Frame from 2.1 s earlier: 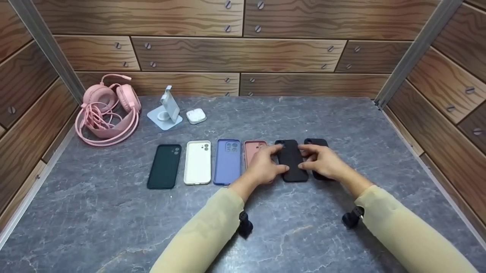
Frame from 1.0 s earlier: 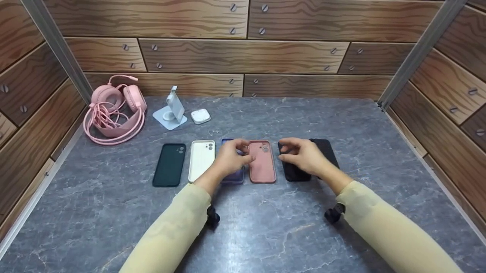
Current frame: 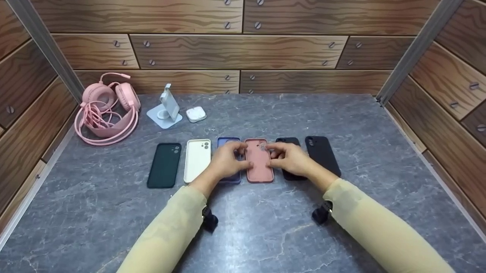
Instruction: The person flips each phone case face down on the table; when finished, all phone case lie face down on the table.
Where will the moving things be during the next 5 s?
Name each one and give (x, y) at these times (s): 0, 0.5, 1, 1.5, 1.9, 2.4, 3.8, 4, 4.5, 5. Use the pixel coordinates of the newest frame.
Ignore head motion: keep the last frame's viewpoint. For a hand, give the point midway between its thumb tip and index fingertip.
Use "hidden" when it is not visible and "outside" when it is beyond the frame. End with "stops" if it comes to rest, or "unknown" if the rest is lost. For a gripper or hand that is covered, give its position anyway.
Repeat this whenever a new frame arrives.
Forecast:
pink phone case: (258, 160) (258, 160) (258, 160) (259, 160) (259, 159) (260, 158) (264, 157) (265, 157) (268, 157) (270, 157)
left hand: (257, 158) (258, 159) (257, 159) (255, 158) (257, 155) (257, 153) (267, 153) (268, 153) (274, 154) (278, 155)
right hand: (273, 158) (272, 159) (273, 159) (273, 159) (273, 159) (273, 159) (274, 148) stops

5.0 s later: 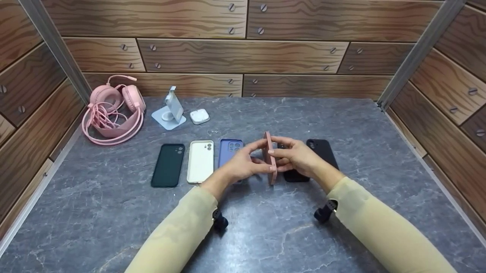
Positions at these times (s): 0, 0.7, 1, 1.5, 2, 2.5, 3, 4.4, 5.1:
pink phone case: (271, 159) (272, 158) (271, 155) (269, 150) (265, 150) (264, 153) (264, 157) (264, 161) (263, 161)
left hand: (279, 157) (279, 158) (277, 156) (272, 153) (263, 148) (262, 150) (262, 154) (262, 157) (246, 144)

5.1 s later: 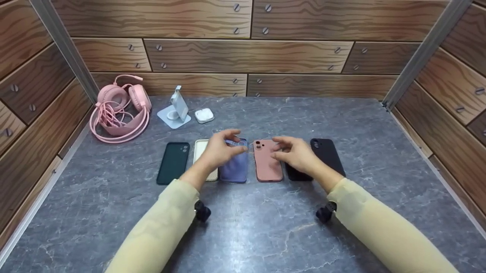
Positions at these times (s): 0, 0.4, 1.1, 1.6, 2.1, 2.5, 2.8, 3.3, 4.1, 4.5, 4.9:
left hand: (251, 143) (235, 143) (233, 152) (235, 155) (234, 156) (232, 155) (232, 152) (234, 151) (240, 148) (244, 150) (249, 151)
right hand: (278, 150) (261, 149) (250, 157) (249, 159) (249, 160) (249, 160) (249, 161) (248, 160) (250, 152) (251, 145) (251, 144)

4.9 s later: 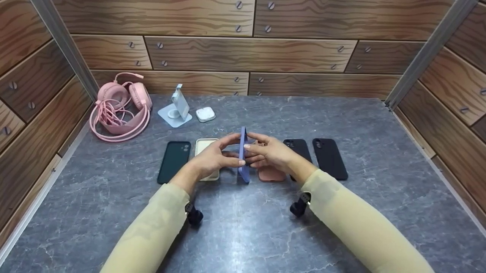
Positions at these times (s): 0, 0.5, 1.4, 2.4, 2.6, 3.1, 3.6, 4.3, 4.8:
left hand: (251, 151) (255, 153) (256, 153) (252, 149) (247, 146) (242, 145) (239, 147) (239, 151) (240, 153)

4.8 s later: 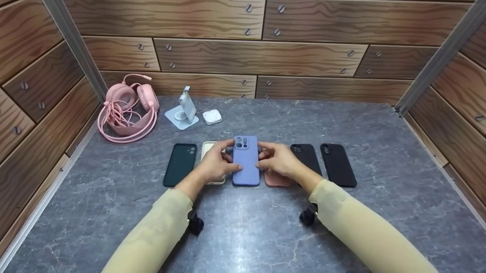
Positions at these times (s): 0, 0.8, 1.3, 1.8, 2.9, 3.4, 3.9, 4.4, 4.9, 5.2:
left hand: (246, 157) (247, 159) (247, 159) (225, 146) (214, 163) (213, 163) (211, 163) (211, 157) (216, 154) (218, 153)
right hand: (264, 156) (263, 158) (262, 158) (259, 155) (229, 162) (229, 165) stops

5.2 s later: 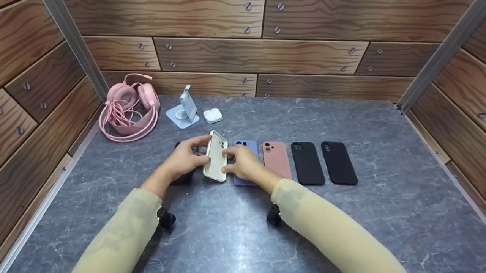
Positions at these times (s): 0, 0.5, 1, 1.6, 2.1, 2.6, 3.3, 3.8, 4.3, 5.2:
white phone case: (216, 156) (217, 157) (218, 157) (222, 156) (226, 156) (227, 156) (227, 154) (224, 151) (218, 151) (216, 157)
left hand: (219, 152) (221, 151) (223, 151) (229, 153) (233, 155) (235, 157) (235, 156) (230, 153) (220, 151) (216, 155)
right hand: (230, 166) (230, 160) (231, 153) (233, 145) (234, 146) (234, 146) (239, 144) (239, 142) (237, 145) (236, 152)

